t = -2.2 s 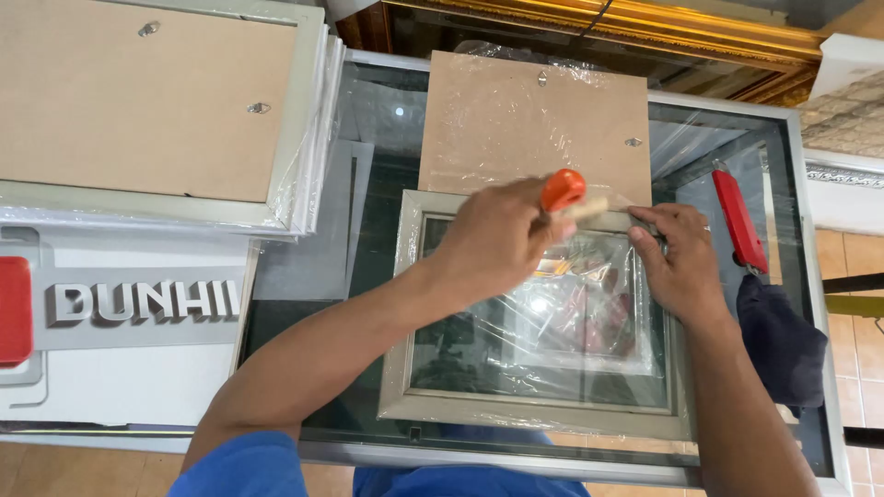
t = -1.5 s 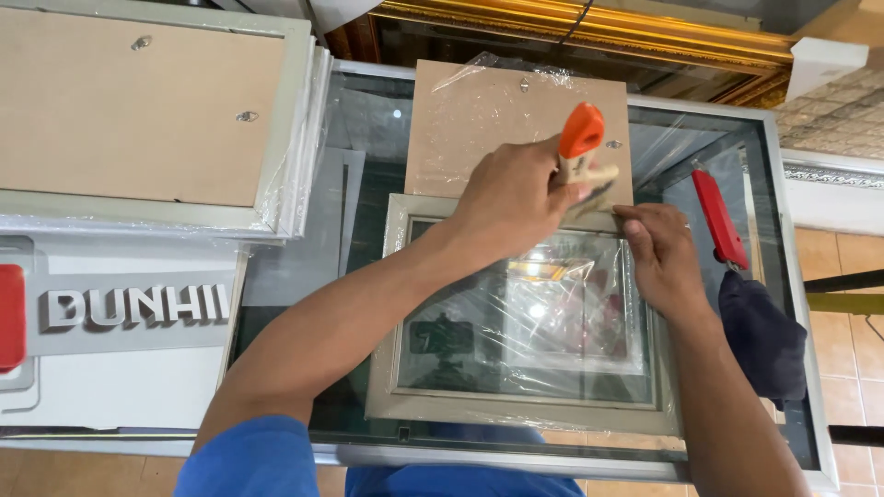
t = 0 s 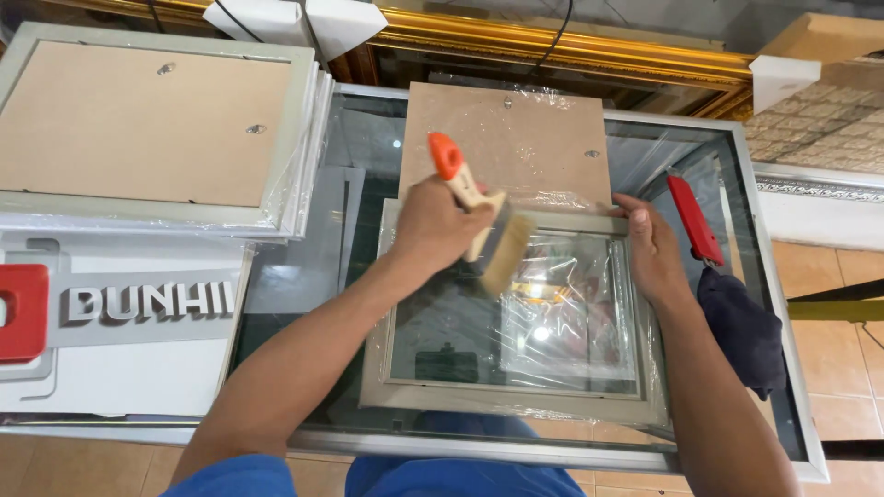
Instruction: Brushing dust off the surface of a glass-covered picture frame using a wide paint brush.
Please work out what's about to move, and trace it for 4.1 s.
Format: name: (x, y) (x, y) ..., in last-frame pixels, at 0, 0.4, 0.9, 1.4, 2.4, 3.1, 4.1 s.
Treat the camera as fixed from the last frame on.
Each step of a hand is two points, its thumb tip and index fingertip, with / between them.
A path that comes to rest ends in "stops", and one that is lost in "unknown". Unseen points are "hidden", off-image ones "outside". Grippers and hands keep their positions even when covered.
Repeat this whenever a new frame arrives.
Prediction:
wide paint brush with orange-tipped wooden handle: (479, 214) (419, 247) (415, 380) (350, 350) (602, 323) (342, 358) (369, 315)
left hand: (489, 214)/(481, 199) (408, 261)/(416, 248) (427, 421)/(433, 410) (355, 360)/(348, 330) (616, 347)/(608, 318) (334, 360)/(337, 348) (365, 326)/(363, 300)
right hand: (641, 207)/(615, 196) (629, 211)/(612, 200) (622, 217)/(611, 206) (618, 219)/(609, 206) (620, 216)/(607, 207) (615, 222)/(604, 211) (629, 215)/(606, 204)

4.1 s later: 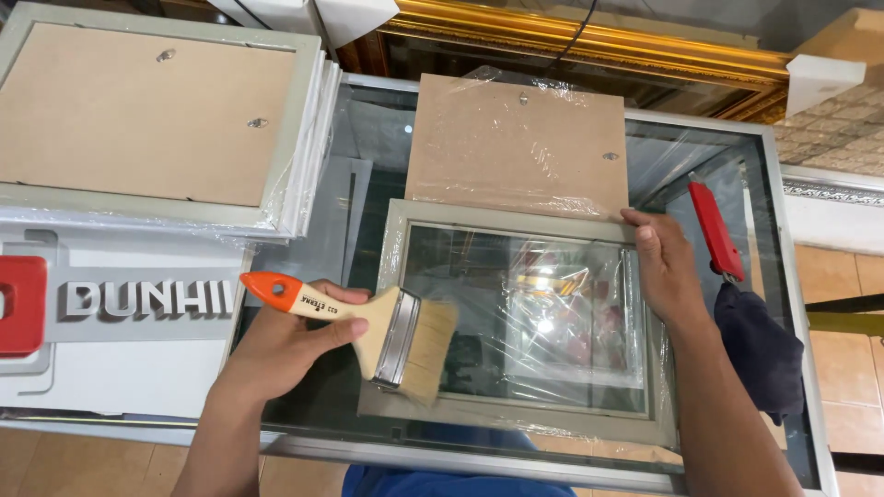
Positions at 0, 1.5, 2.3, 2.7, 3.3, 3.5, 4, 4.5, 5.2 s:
wide paint brush with orange-tipped wooden handle: (367, 322) (537, 278) (376, 269) (550, 262) (383, 267) (367, 262) (573, 277) (426, 265) (569, 285)
left hand: (362, 333)/(362, 305) (542, 289)/(533, 262) (375, 276)/(371, 248) (558, 273)/(550, 247) (370, 270)/(373, 246) (361, 266)/(359, 243) (571, 281)/(571, 257) (415, 271)/(420, 244) (569, 294)/(570, 266)

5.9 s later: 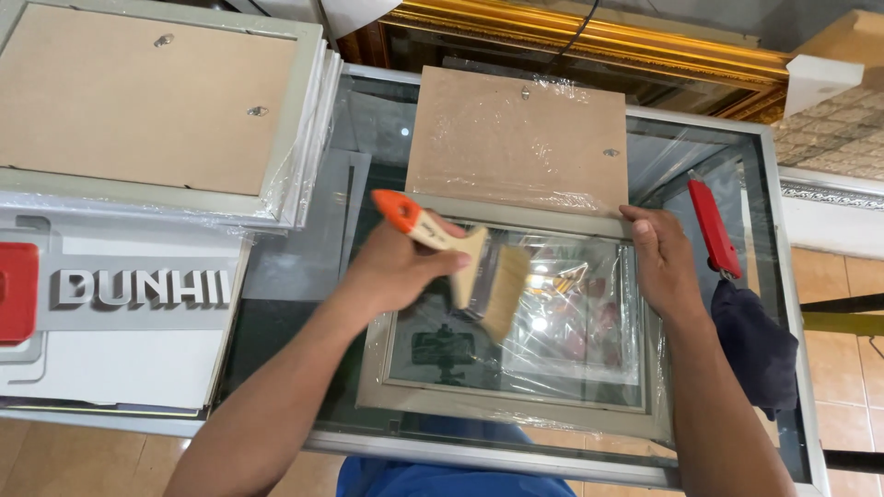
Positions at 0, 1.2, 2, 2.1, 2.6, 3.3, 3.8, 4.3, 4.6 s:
wide paint brush with orange-tipped wooden handle: (464, 261) (498, 279) (382, 282) (405, 283) (581, 309) (530, 273) (401, 267) (424, 293) (479, 316)
left hand: (460, 263)/(461, 236) (497, 288)/(497, 259) (375, 286)/(375, 257) (397, 285)/(399, 256) (578, 321)/(580, 298) (526, 284)/(527, 261) (391, 277)/(396, 253) (437, 289)/(433, 272) (495, 313)/(491, 305)
right hand: (645, 218)/(622, 206) (634, 222)/(621, 209) (631, 221)/(619, 212) (632, 220)/(618, 211) (634, 221)/(622, 212) (625, 221)/(617, 211) stops

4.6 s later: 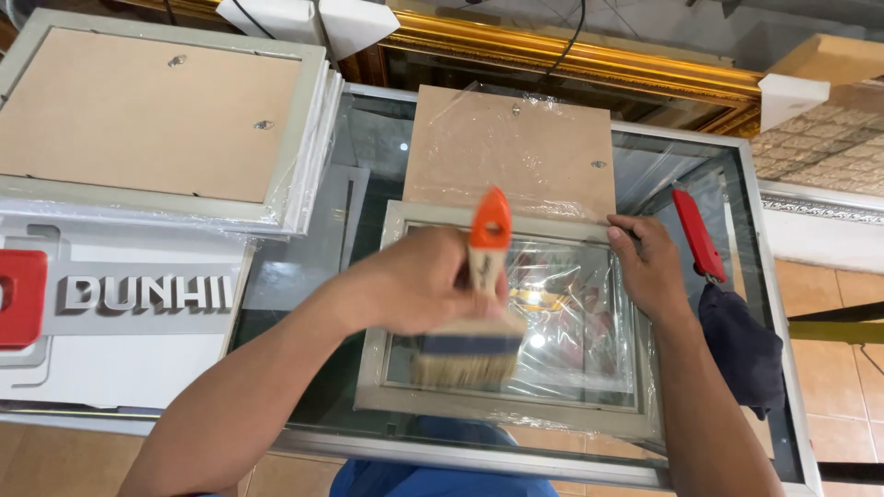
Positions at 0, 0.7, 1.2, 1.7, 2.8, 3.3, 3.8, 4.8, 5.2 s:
wide paint brush with orange-tipped wooden handle: (479, 311) (536, 191) (582, 212) (582, 266) (630, 394) (649, 307) (619, 316) (579, 274) (511, 260)
left hand: (494, 306)/(490, 300) (540, 200)/(532, 185) (582, 225)/(583, 201) (467, 173)/(448, 156) (398, 202)/(387, 211) (396, 200)/(385, 216) (398, 196)/(386, 213) (403, 196)/(390, 214) (402, 197)/(394, 208)
right hand: (613, 228)/(608, 218) (610, 229)/(608, 219) (615, 232)/(620, 208) (561, 265)/(562, 244) (625, 419)/(584, 403) (700, 307)/(684, 284) (657, 324)/(643, 301) (599, 281)/(595, 261) (500, 267)/(500, 240)

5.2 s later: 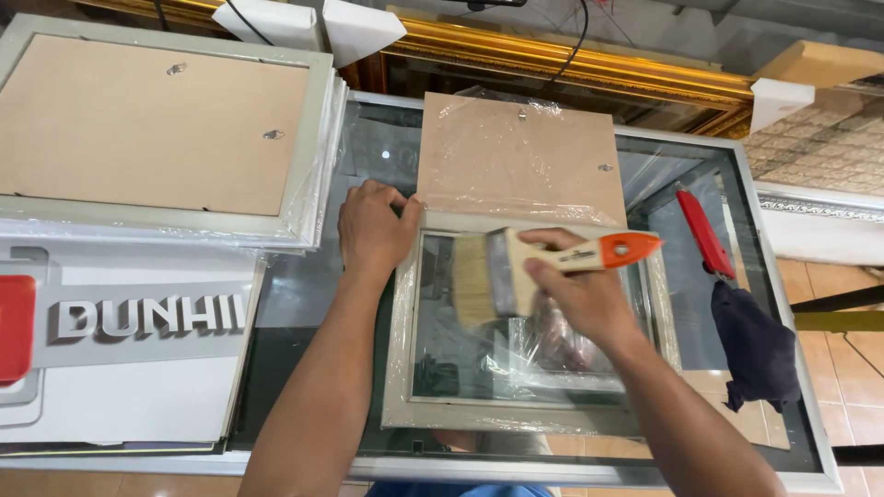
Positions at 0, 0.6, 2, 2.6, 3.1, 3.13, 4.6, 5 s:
wide paint brush with orange-tipped wooden handle: (533, 265) (498, 266) (494, 249) (524, 270) (556, 271) (564, 287) (704, 450) (482, 354)
right hand: (524, 273)/(519, 245) (487, 266)/(484, 236) (490, 262)/(475, 236) (519, 284)/(503, 264) (546, 295)/(538, 267) (552, 308)/(537, 280) (703, 471)/(665, 428) (479, 364)/(475, 326)

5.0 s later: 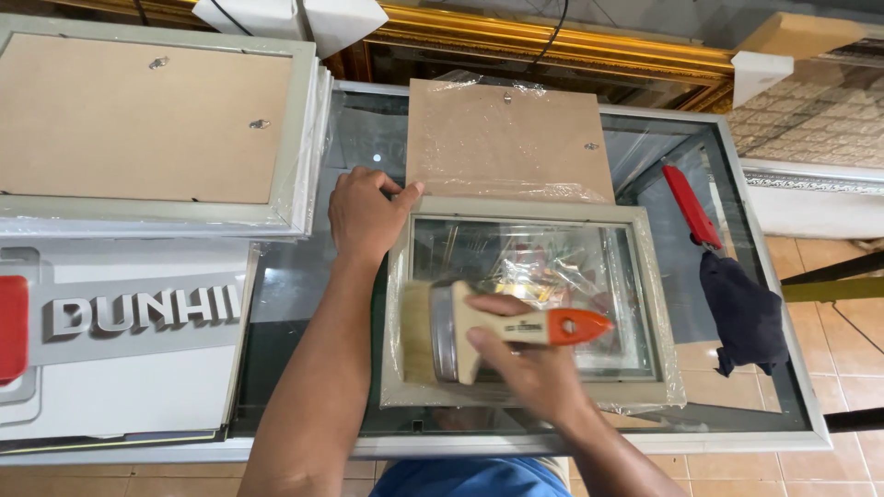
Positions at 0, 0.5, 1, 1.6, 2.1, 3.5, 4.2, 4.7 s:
wide paint brush with orange-tipped wooden handle: (481, 331) (761, 340) (659, 310) (571, 270) (478, 216) (590, 291) (545, 376) (516, 382)
right hand: (478, 341)/(473, 305) (753, 332)/(754, 312) (652, 314)/(647, 291) (563, 273)/(565, 248) (468, 219)/(464, 196) (585, 333)/(568, 297) (562, 395)/(543, 378) (545, 420)/(500, 397)

